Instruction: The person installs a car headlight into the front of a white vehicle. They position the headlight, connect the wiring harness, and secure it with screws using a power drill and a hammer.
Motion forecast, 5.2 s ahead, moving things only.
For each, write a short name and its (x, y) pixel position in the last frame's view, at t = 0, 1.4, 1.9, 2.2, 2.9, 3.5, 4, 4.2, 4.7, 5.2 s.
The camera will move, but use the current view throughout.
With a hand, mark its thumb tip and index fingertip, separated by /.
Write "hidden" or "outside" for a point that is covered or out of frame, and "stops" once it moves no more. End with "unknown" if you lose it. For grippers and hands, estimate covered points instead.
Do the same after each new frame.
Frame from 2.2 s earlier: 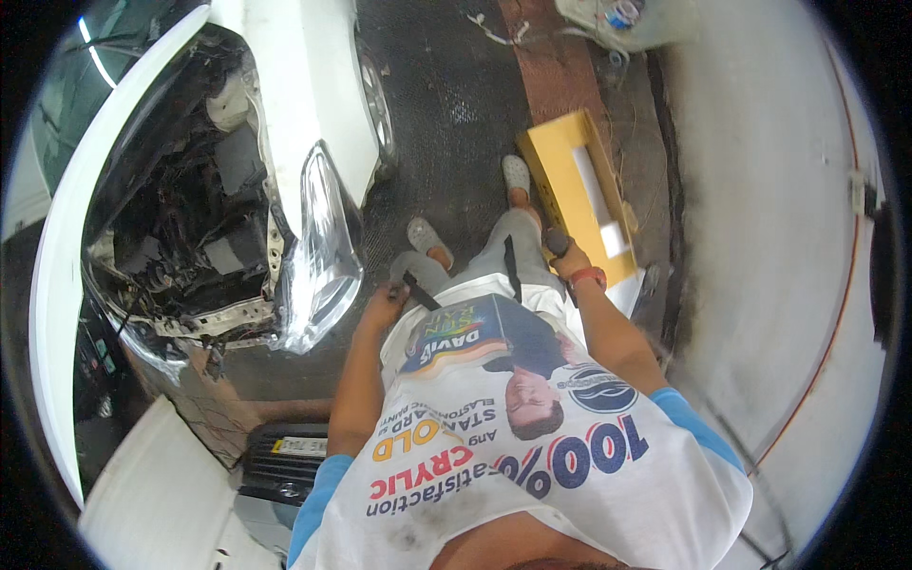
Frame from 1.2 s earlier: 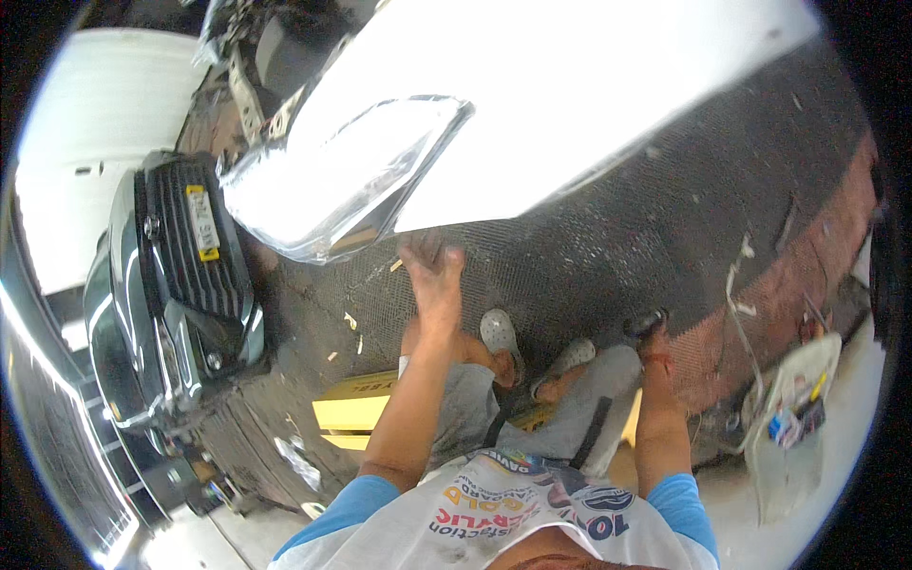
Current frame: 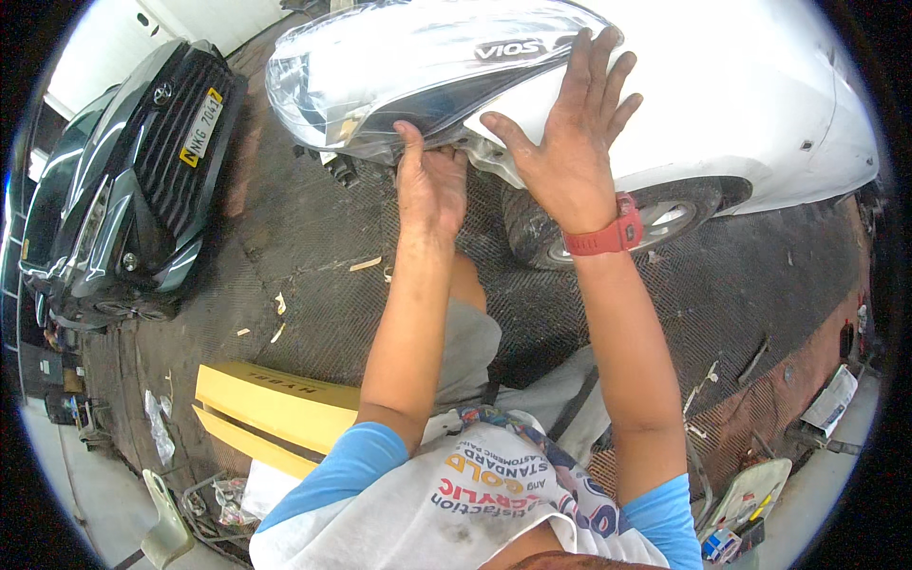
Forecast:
left hand: (396, 124)/(422, 102) (480, 112)/(468, 101) (458, 122)/(469, 106) (462, 125)/(465, 106) (484, 119)/(464, 106) (506, 130)/(473, 113) (520, 150)/(489, 150) (524, 161)/(491, 153) (532, 169)/(501, 158) (529, 160)/(497, 147)
right hand: (491, 122)/(588, 36) (526, 136)/(627, 64) (522, 137)/(630, 62) (547, 133)/(658, 81) (590, 33)/outside outside outside (519, 10)/outside (503, 10)/outside outside

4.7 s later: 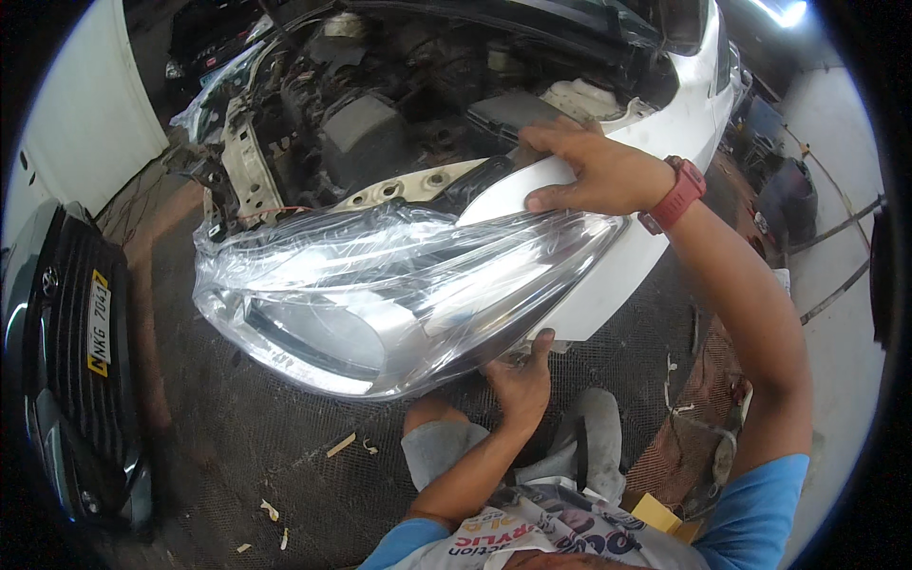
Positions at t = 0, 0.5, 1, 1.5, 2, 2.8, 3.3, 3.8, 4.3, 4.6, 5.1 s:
left hand: (546, 333)/(498, 326) (542, 327)/(492, 317) (539, 323)/(469, 298) (524, 321)/(472, 291) (481, 340)/(458, 318) (472, 341)/(493, 290) (473, 339)/(503, 293) (487, 340)/(504, 291) (484, 340)/(496, 288) (479, 340)/(489, 295) (495, 337)/(487, 326)
right hand: (529, 206)/(523, 156) (515, 187)/(514, 135) (609, 190)/(609, 145) (630, 369)/(630, 361) (651, 386)/(647, 386) (508, 329)/(506, 298) (501, 317)/(507, 290) (502, 315)/(505, 295) (509, 317)/(509, 299) (510, 324)/(503, 308) (547, 358)/(533, 348)

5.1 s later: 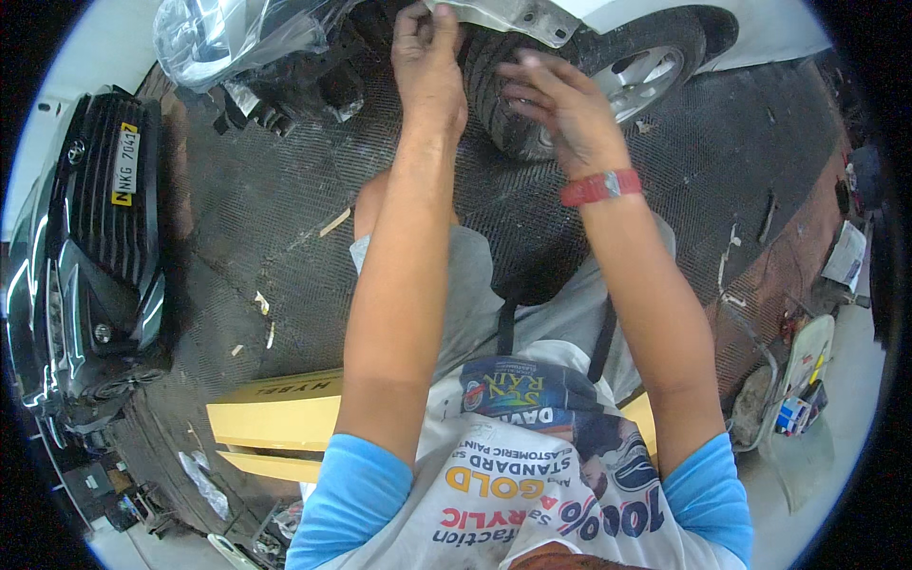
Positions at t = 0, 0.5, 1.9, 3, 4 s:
left hand: (439, 9)/(438, 5) outside outside outside outside
right hand: (531, 56)/(521, 56) (560, 22)/(558, 25) (533, 11)/(530, 10) (546, 11)/(547, 15) (552, 14)/(548, 17)

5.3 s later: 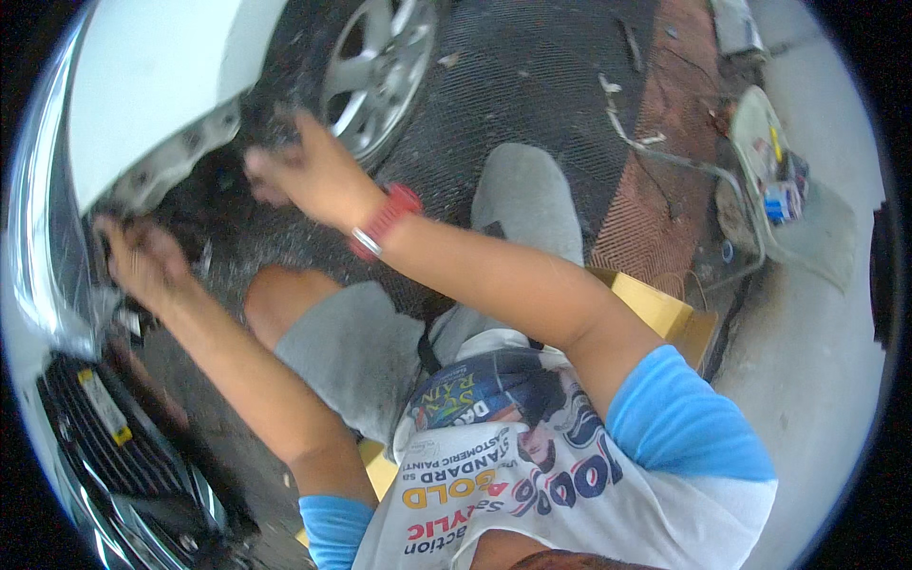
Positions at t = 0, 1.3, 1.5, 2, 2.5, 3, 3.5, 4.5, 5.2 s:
left hand: (103, 222)/(116, 206) (366, 491)/(334, 473) (345, 566)/(337, 552) (374, 550)/(375, 539) (181, 521)/(193, 518) (198, 518)/(203, 517) (108, 449)/(114, 448) (38, 296)/(46, 299) (42, 299)/(46, 306)
right hand: (254, 163)/(284, 118) (581, 372)/(579, 319) (620, 299)/(615, 247) (646, 215)/(643, 178) (92, 377)/(101, 338) (145, 368)/(160, 338) (36, 302)/(44, 283) unknown

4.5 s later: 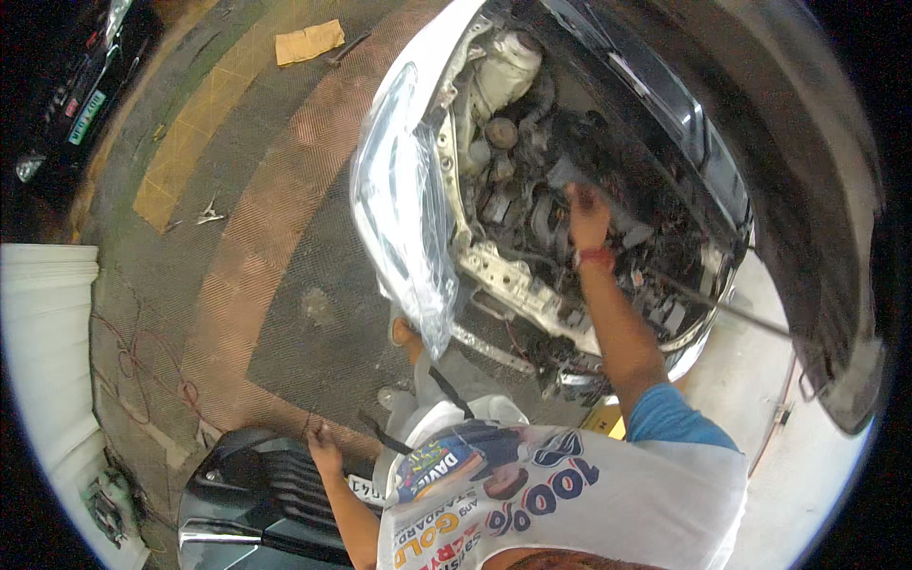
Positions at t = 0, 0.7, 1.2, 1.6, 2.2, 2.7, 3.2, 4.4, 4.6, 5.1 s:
left hand: (326, 425)/(320, 422) (349, 428)/(343, 432) (340, 395)/(332, 401) (336, 382)/(330, 386) (322, 392)/(307, 395) (330, 388)/(322, 387) (278, 349)/(274, 348) (518, 428)/(516, 414) (530, 421)/(526, 411) (624, 485)/(623, 475)
right hand: (569, 187)/(573, 191) (585, 36)/(590, 33) (600, 36)/(606, 33) (601, 70)/(610, 65) (572, 60)/(582, 57) (528, 150)/(536, 146) (507, 423)/(517, 418) (520, 540)/(517, 539) (528, 544)/(524, 542) (544, 566)/(540, 565)

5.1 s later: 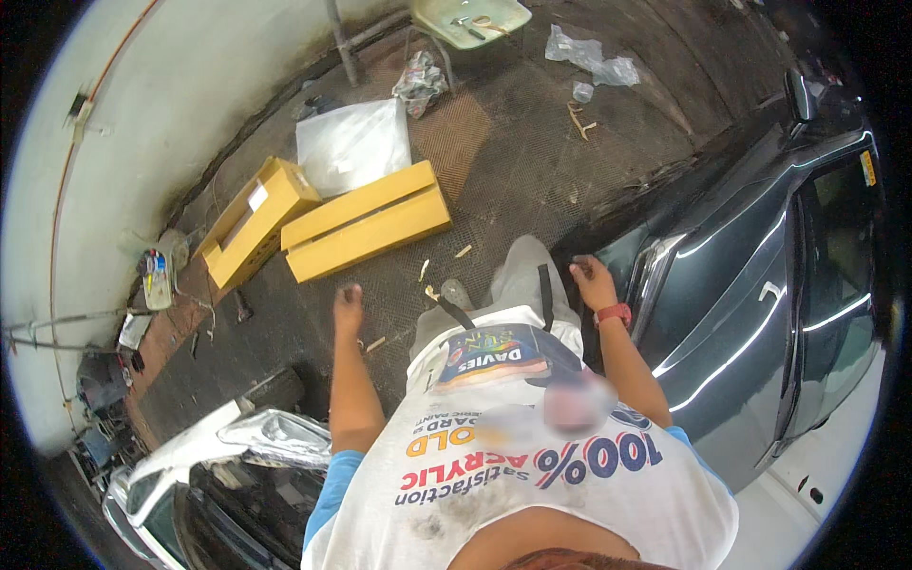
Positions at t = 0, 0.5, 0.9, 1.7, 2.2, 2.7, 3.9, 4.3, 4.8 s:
metal ratchet wrench with dark handle: (470, 27) (470, 27) (470, 27) (484, 48) (435, 57) (546, 159) (522, 270) (426, 335) (317, 382)
left hand: (361, 285)/(356, 285) (412, 292)/(405, 290) (419, 212)/(412, 225) (449, 52)/(440, 62) (440, 50)/(437, 65) (548, 148)/(536, 176) (520, 252)/(515, 272) (426, 314)/(424, 330) (323, 374)/(317, 378)
right hand: (573, 269)/(576, 263) (576, 155)/(582, 157) (540, 48)/(548, 49) (472, 45)/(474, 37) (467, 36)/(474, 34) (476, 45)/(475, 47) (399, 221)/(394, 220) (330, 267)/(330, 261) (277, 258)/(280, 248)

